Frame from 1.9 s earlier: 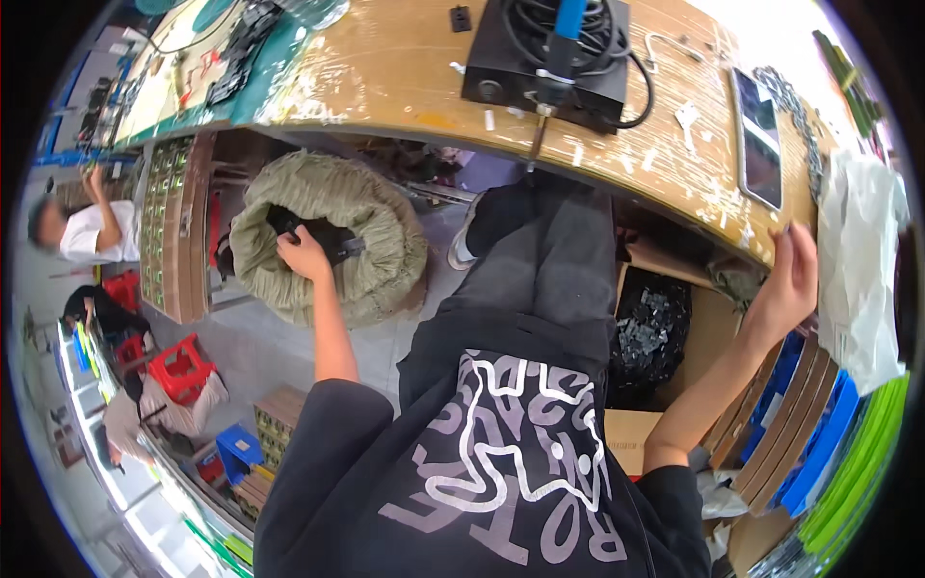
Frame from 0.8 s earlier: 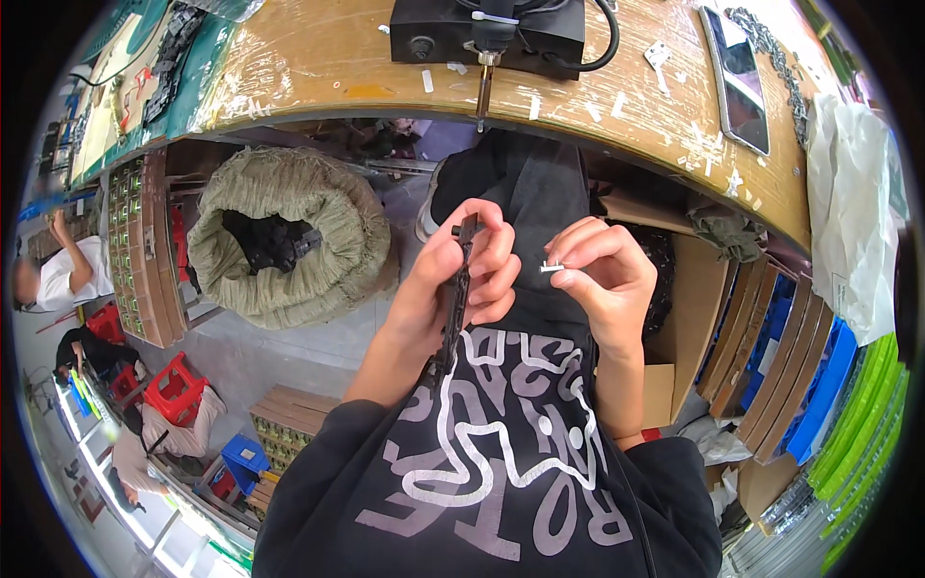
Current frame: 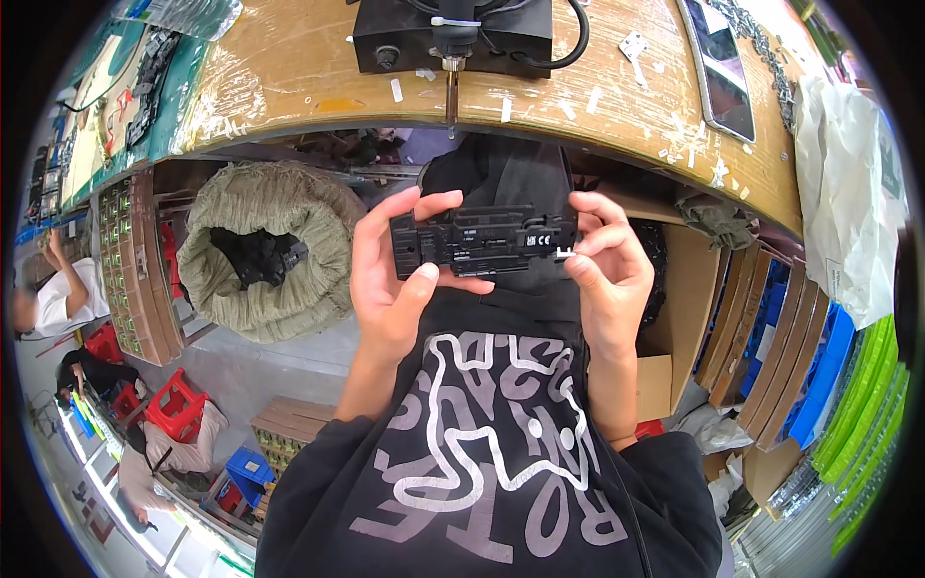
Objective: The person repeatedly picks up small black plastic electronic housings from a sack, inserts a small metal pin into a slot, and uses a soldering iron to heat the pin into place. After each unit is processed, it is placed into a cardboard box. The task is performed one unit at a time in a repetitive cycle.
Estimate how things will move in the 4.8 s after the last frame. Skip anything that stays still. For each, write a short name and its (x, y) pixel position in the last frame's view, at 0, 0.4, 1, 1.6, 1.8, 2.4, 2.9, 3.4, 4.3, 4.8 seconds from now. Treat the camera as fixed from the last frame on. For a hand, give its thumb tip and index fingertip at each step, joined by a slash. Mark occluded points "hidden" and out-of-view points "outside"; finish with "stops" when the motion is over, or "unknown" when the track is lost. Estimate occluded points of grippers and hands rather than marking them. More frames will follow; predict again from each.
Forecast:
black plastic housing: (484, 244) (475, 253) (474, 263) (452, 279) (456, 311) (453, 245) (457, 226) stops
small metal pin: (564, 254) (572, 251) (565, 248) (546, 242) (538, 239) (451, 165) (456, 134) stops
left hand: (429, 267)/(403, 184) (418, 271)/(390, 198) (424, 279)/(400, 242) (395, 316)/(388, 228) (369, 267)/(412, 189) (445, 193)/(448, 184) (449, 168)/(449, 161) (446, 164)/(449, 158) stops
right hand: (562, 257)/(579, 252) (570, 259)/(587, 251) (565, 255)/(583, 249) (548, 260)/(553, 227) (545, 272)/(554, 261) (489, 247)/(495, 204) (481, 272)/(474, 242) (482, 269)/(470, 237) (480, 255)/(467, 225) (483, 262)/(468, 228)

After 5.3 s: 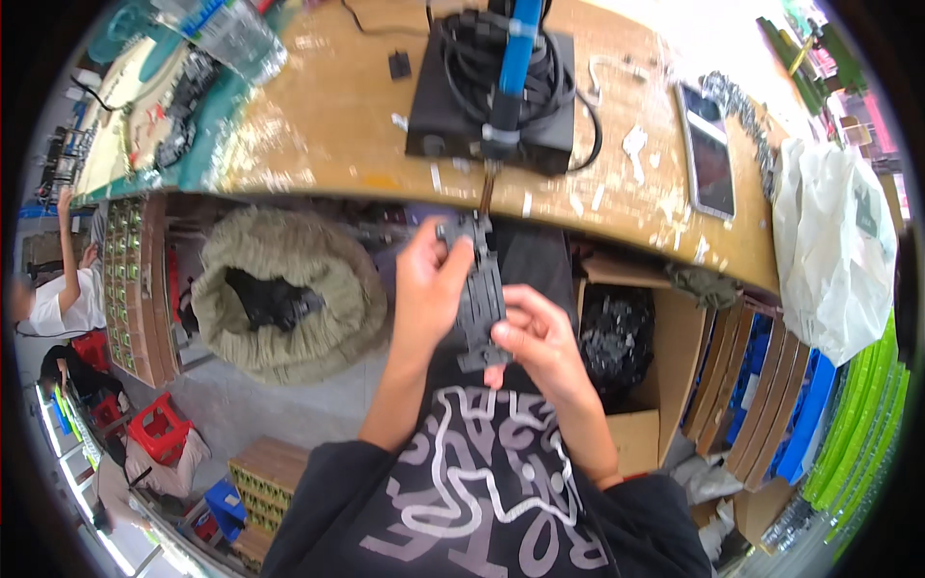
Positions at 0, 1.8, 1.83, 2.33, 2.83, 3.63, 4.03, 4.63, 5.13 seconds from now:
black plastic housing: hidden hidden hidden (295, 292) (302, 295) (295, 298) (261, 295) (444, 309) (494, 332)
small metal pin: hidden hidden hidden hidden hidden hidden hidden (563, 293) (563, 317)
left hand: (468, 238)/(471, 232) (310, 285)/(288, 274) (311, 285)/(288, 274) (310, 302)/(295, 289) (307, 310)/(301, 302) (306, 313)/(297, 307) (264, 304)/(250, 297) (417, 299)/(405, 277) (506, 330)/(492, 308)
right hand: (499, 330)/(486, 303) (702, 311)/(712, 308) (717, 303)/(729, 300) (681, 133)/(731, 127) (721, 126)/(740, 129) (733, 136)/(737, 136) (746, 220)/(752, 211) (565, 301)/(573, 288) (560, 326)/(575, 314)

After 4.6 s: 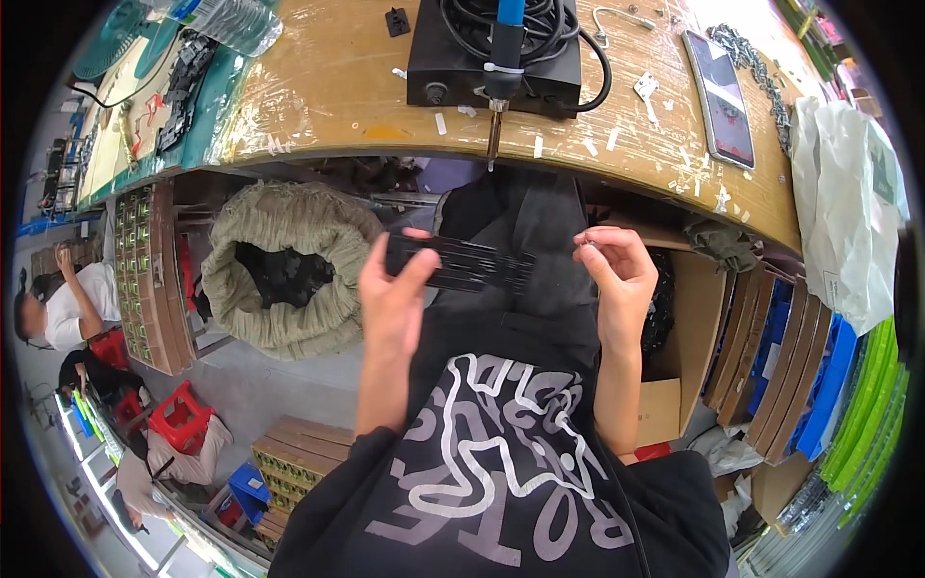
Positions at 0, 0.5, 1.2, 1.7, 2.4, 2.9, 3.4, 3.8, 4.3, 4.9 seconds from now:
black plastic housing: (457, 264) (509, 287) (520, 313) (524, 314) (503, 323) (485, 321) (493, 249) stops
small metal pin: (581, 244) (582, 269) (545, 298) (548, 298) (552, 297) (523, 233) (491, 170) stops
left hand: (428, 255)/(415, 233) (522, 284)/(507, 262) (544, 328)/(527, 307) (545, 326)/(530, 304) (529, 293)/(537, 299) (506, 279)/(519, 280) (483, 193)/(483, 193) stops
right hand: (583, 253)/(591, 239) (579, 279)/(594, 266) (549, 301)/(557, 294) (550, 300)/(560, 293) (549, 306)/(551, 295) (534, 286)/(533, 265) (498, 261)/(499, 257) stops

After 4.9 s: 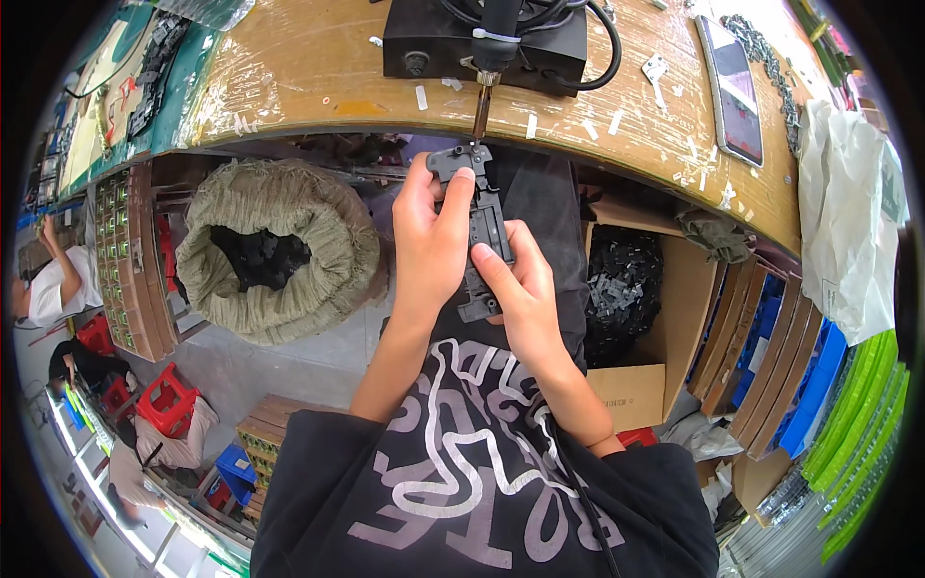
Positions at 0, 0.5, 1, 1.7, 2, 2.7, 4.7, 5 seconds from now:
black plastic housing: (480, 231) (479, 231) (481, 230) (480, 227) (481, 236) (643, 252) hidden hidden
black plastic housing: hidden hidden hidden hidden hidden hidden (409, 289) (494, 284)
left hand: (464, 173)/(464, 174) (465, 171)/(462, 171) (464, 167)/(464, 169) (466, 167)/(463, 167) (468, 176)/(468, 177) (287, 219)/(288, 217) (410, 264)/(402, 241) (516, 269)/(507, 241)
right hand: (479, 248)/(479, 240) (478, 246)/(478, 238) (480, 246)/(478, 234) (479, 241)/(480, 233) (480, 254)/(481, 243) (635, 252)/(642, 253) (776, 206)/(787, 197) (595, 268)/(613, 250)

